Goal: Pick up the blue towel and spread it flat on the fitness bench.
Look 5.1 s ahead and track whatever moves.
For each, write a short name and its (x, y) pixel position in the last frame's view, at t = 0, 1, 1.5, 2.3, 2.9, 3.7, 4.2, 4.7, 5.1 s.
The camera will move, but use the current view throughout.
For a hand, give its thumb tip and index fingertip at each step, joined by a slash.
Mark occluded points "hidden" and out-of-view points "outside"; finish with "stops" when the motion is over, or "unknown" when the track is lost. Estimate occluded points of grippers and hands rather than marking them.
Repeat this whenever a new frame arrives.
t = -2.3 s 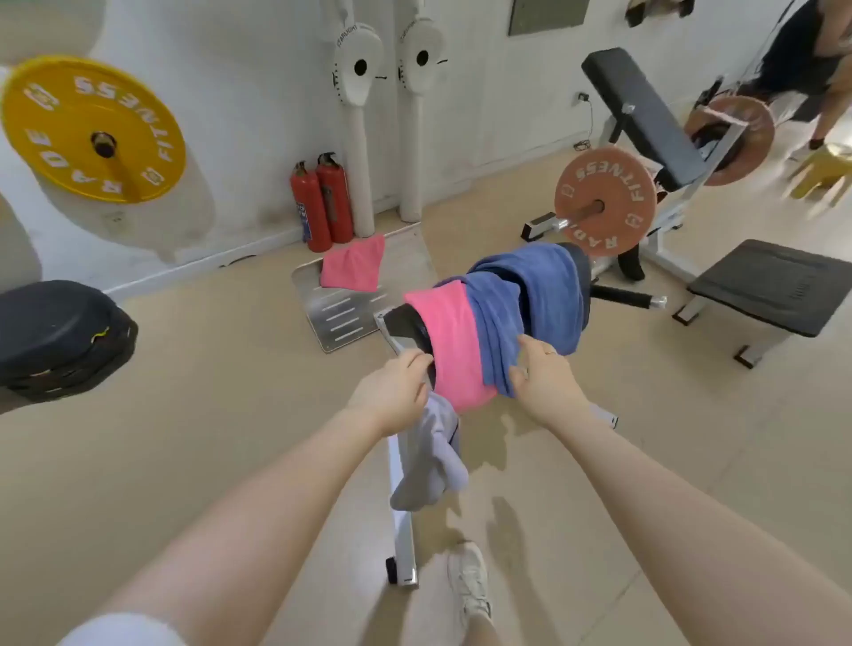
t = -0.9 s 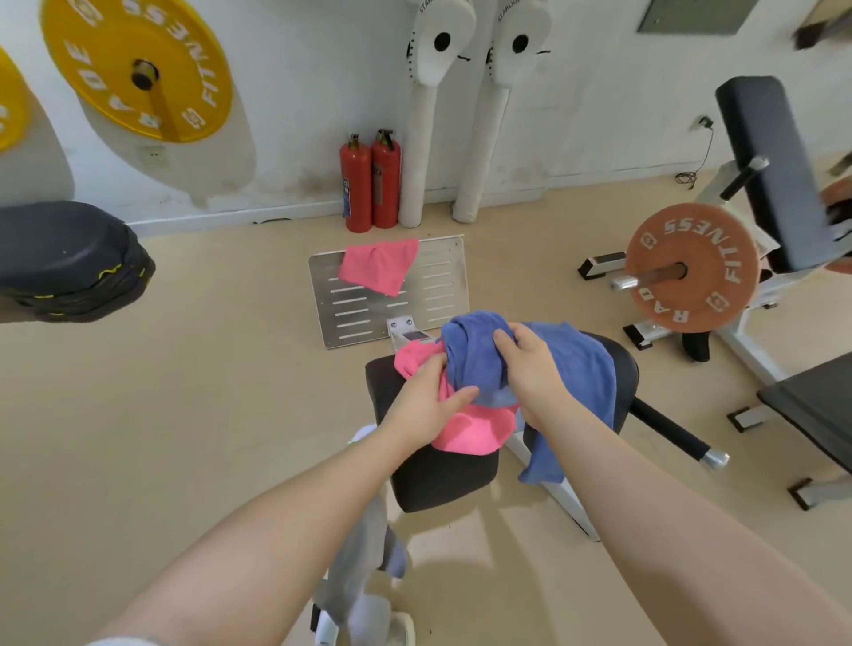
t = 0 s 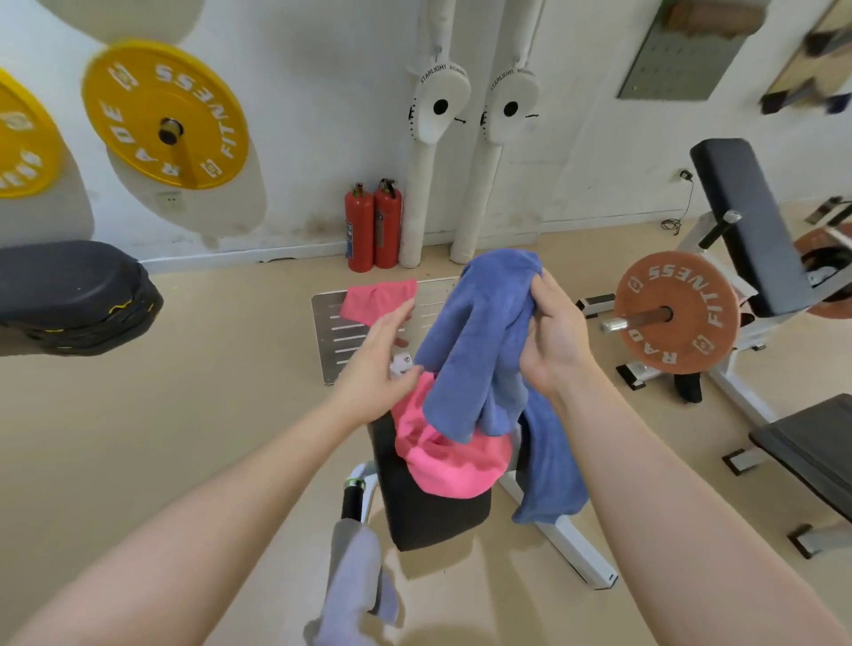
blue towel: (479, 344) outside outside outside outside outside (29, 295) outside outside
left hand: (421, 363)/(412, 295) outside outside outside outside outside outside outside outside
right hand: (521, 272)/(499, 263) outside outside outside outside (39, 237)/(44, 243) (49, 253)/(57, 250) outside outside

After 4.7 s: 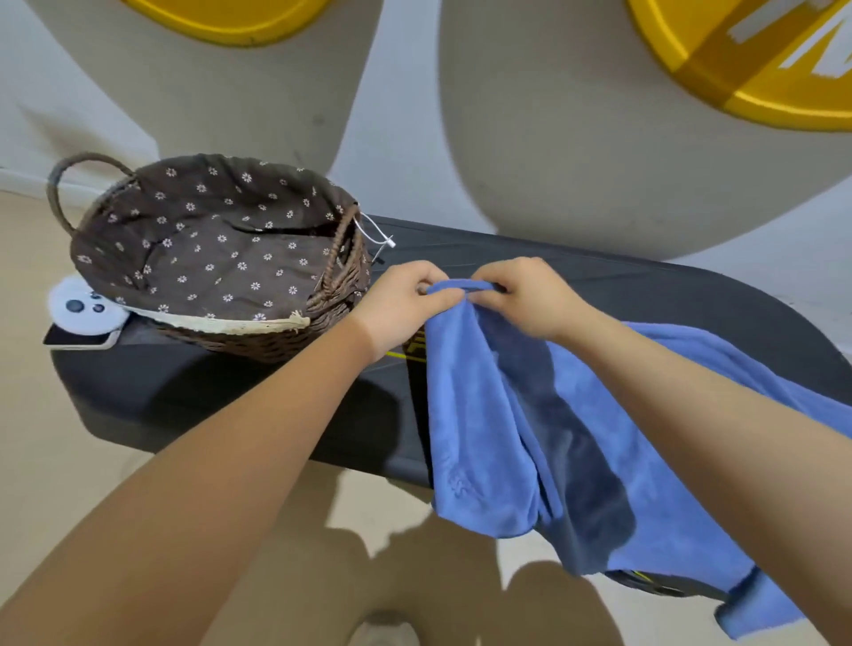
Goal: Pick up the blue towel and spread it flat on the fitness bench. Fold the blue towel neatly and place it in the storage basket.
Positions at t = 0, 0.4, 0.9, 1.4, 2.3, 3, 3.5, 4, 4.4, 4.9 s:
blue towel: (586, 453) (568, 434) (572, 411) (582, 433) (629, 407) (568, 411) (531, 405) (554, 395) (553, 402) (582, 411)
left hand: (460, 295)/(453, 298) (437, 246)/(430, 244) (461, 289)/(479, 267) (674, 324)/(662, 312) (681, 305)/(682, 284) (371, 380)/(335, 384) (350, 372)/(338, 390) (293, 411)/(268, 393) (464, 401)/(465, 345) (363, 394)/(353, 384)
right hand: (472, 293)/(477, 310) (525, 263)/(521, 269) (656, 307)/(629, 284) outside/(842, 385) (849, 305)/(828, 295) (431, 299)/(406, 302) (386, 314)/(379, 307) (367, 378)/(371, 332) (547, 419)/(575, 374) (390, 365)/(401, 359)

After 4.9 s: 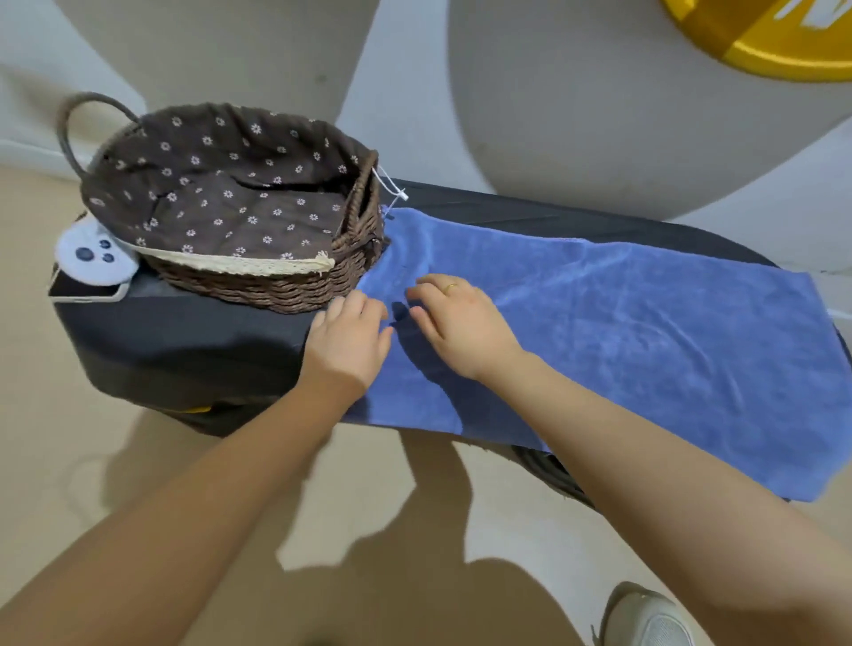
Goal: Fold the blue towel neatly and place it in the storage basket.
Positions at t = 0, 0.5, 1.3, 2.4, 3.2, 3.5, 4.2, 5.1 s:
blue towel: (592, 344) (549, 322) (548, 344) (757, 331) (677, 381) (683, 383) (680, 384) (650, 327)
left hand: (381, 340)/(370, 331) (348, 327)/(337, 342) (385, 341)/(372, 346) outside (644, 250)/(640, 242) (640, 242)/(621, 243) (595, 240)/(593, 242) (609, 230)/(583, 186)
right hand: (412, 304)/(417, 306) (378, 334)/(363, 331) (480, 245)/(466, 257) outside (823, 271)/(811, 267) (819, 270)/(825, 274) (806, 260)/(805, 263) (759, 259)/(753, 256)

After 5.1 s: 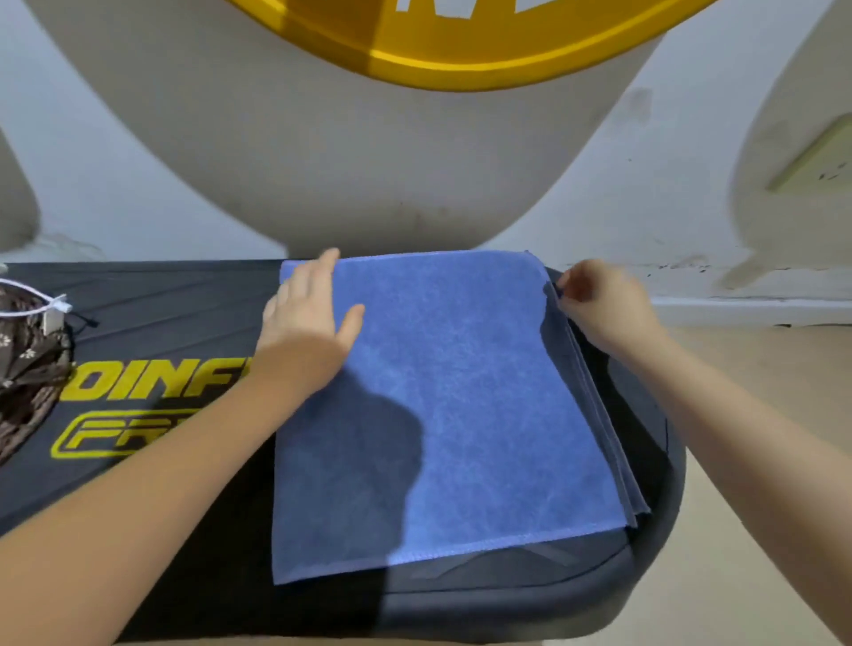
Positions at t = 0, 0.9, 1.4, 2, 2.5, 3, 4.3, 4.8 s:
blue towel: (446, 406) (448, 402) (448, 417) (445, 421) (439, 426) (442, 439) (434, 420) (411, 447)
left hand: (363, 298)/(326, 244) (386, 479)/(343, 435) (338, 576)/(309, 542) (277, 557)/(313, 526) (377, 563)/(371, 479) (330, 626)/(321, 545) (270, 538)/(284, 522) (211, 494)/(201, 535)
right hand: (561, 294)/(558, 288) (583, 341)/(593, 346) (619, 470)/(636, 481) (642, 464)/(650, 479) (471, 540)/(480, 450) (610, 586)/(592, 441) (632, 508)/(623, 458) (627, 458)/(632, 467)

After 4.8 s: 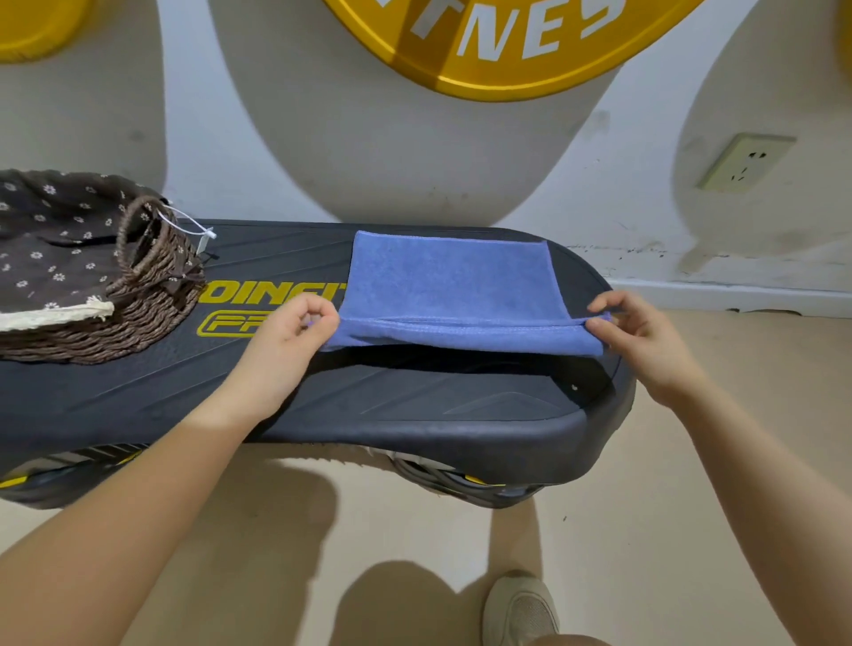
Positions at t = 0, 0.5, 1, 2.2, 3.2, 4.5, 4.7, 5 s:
blue towel: (457, 296) (452, 320) (455, 298) (435, 292) (446, 295) (441, 288) (434, 288) (440, 293)
left hand: (337, 318)/(342, 326) (356, 299)/(358, 295) (351, 248)/(359, 256) (375, 253)/(371, 223) (414, 308)/(370, 251) (480, 307)/(480, 266) (461, 306)/(475, 271) (464, 312)/(519, 285)
right hand: (586, 320)/(587, 316) (555, 341)/(559, 337) (559, 272)/(564, 277) (491, 253)/(513, 235) (535, 288)/(565, 269) (514, 271)/(525, 267) (512, 267)/(518, 266) (532, 290)/(540, 297)

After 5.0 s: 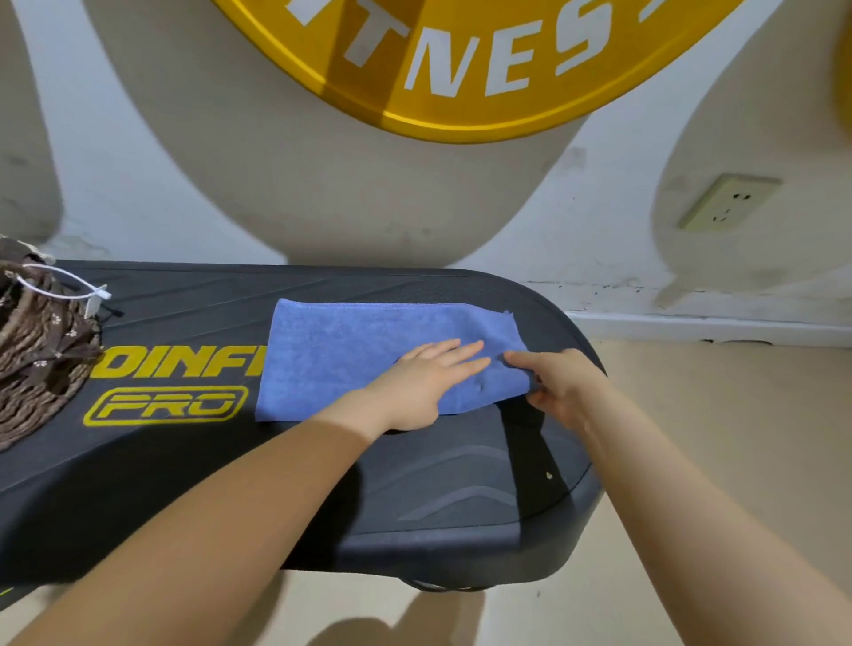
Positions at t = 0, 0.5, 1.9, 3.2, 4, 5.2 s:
blue towel: (395, 360) (396, 356) (400, 359) (332, 353) stops
left hand: (424, 383)/(487, 349) (462, 341)/(478, 353) (491, 391)/(486, 333) (283, 343)/(299, 302) (362, 390)/(344, 311) (339, 366)/(342, 322)
right hand: (502, 358)/(512, 362) (504, 316)/(479, 317) (493, 353)/(506, 369) (316, 377)/(364, 304) (341, 364)/(362, 313) (363, 366)/(385, 357)

